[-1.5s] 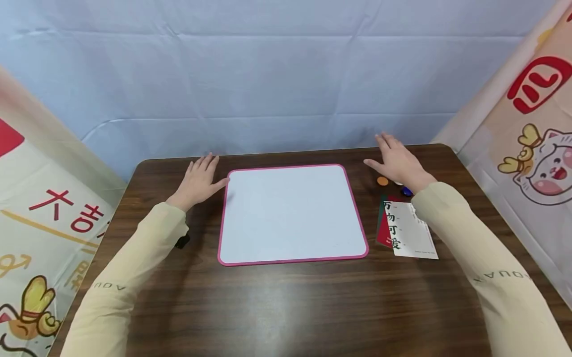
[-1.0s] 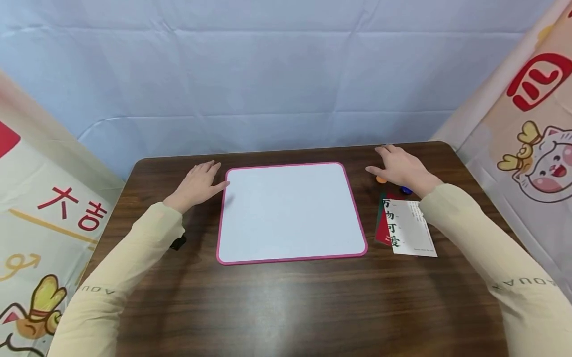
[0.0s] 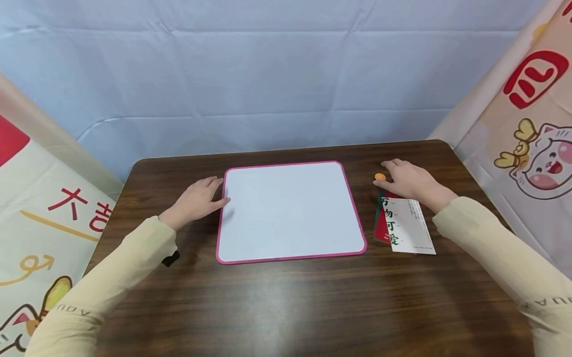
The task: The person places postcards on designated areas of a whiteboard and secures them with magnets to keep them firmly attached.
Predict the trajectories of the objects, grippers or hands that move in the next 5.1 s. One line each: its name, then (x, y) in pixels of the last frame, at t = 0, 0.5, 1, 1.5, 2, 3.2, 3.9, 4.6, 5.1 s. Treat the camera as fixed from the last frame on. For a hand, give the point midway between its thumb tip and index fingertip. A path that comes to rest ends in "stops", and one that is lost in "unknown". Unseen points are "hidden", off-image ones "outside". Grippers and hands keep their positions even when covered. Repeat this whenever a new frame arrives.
left hand: (231, 190) (235, 199) (237, 205) (237, 211) (236, 219) (239, 232) (239, 235) stops
right hand: (386, 174) (392, 180) (396, 183) (403, 191) (408, 195) (420, 212) (421, 221) (423, 221) (427, 219)

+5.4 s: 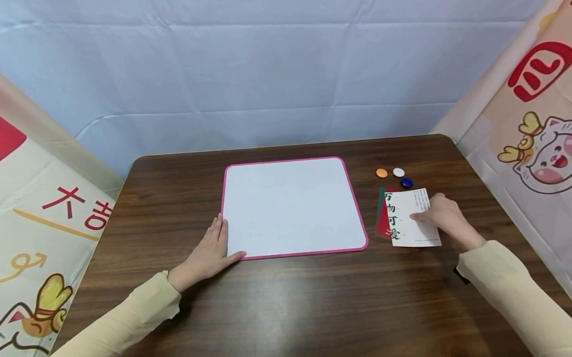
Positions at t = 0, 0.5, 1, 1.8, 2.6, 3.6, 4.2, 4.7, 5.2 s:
white postcard with calligraphy: (413, 218) (410, 214) (405, 209) (391, 199) (371, 193) (348, 189) (328, 187) (317, 188) (301, 187)
right hand: (431, 212) (428, 206) (421, 199) (406, 187) (385, 181) (362, 177) (342, 174) (332, 176) (317, 176)

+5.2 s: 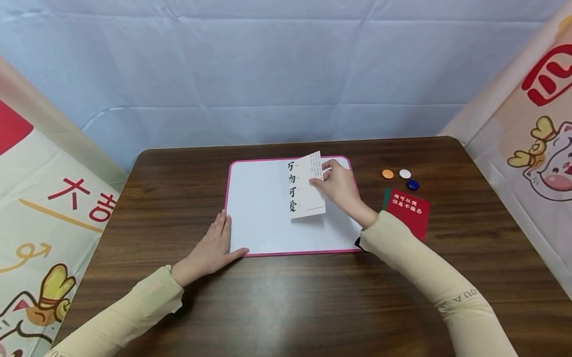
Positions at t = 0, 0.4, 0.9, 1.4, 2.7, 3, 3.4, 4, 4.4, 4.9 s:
white postcard with calligraphy: (307, 185) (292, 188) (280, 188) (268, 191) (251, 196) (250, 197) (250, 199) (250, 202) stops
right hand: (323, 175) (309, 176) (295, 176) (284, 180) (266, 186) (264, 187) (269, 190) (270, 198) stops

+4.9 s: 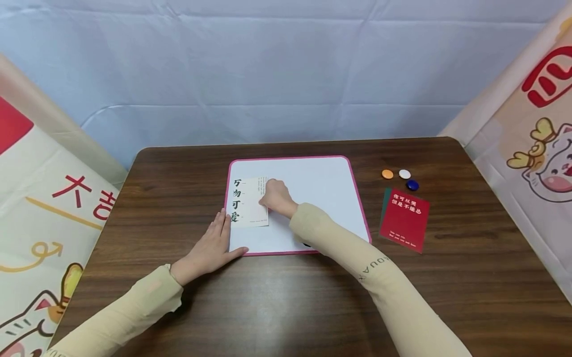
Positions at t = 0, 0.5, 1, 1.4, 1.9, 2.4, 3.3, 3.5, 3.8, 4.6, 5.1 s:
right hand: (270, 198) (270, 198) (271, 198) (272, 197) (292, 190) (313, 184) (339, 175) (344, 175) (350, 172) (374, 165) (388, 165)

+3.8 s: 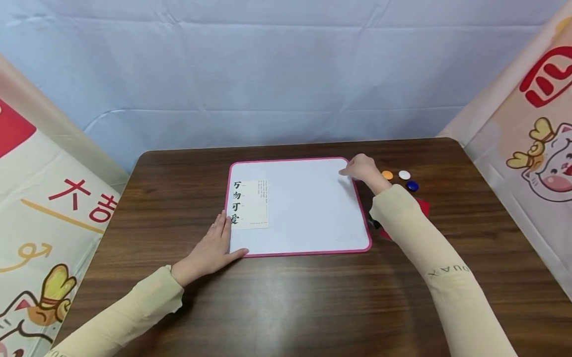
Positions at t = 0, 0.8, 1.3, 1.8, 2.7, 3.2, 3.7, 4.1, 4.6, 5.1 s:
right hand: (350, 173) (373, 166) (387, 166) (398, 169) (398, 170) (397, 171) (397, 170) (394, 170) (393, 169) (383, 166)

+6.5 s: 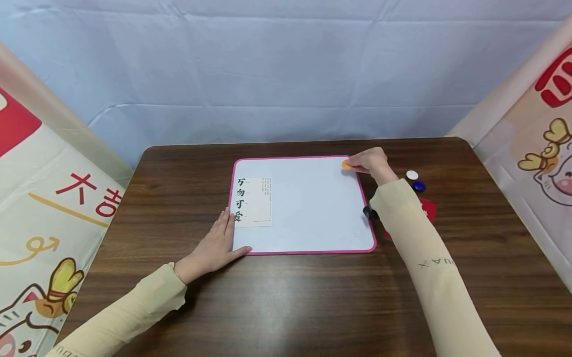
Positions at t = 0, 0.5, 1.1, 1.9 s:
orange round magnet: (347, 165) (334, 165) (320, 164) hidden
right hand: (354, 161) (341, 160) (327, 159) unknown

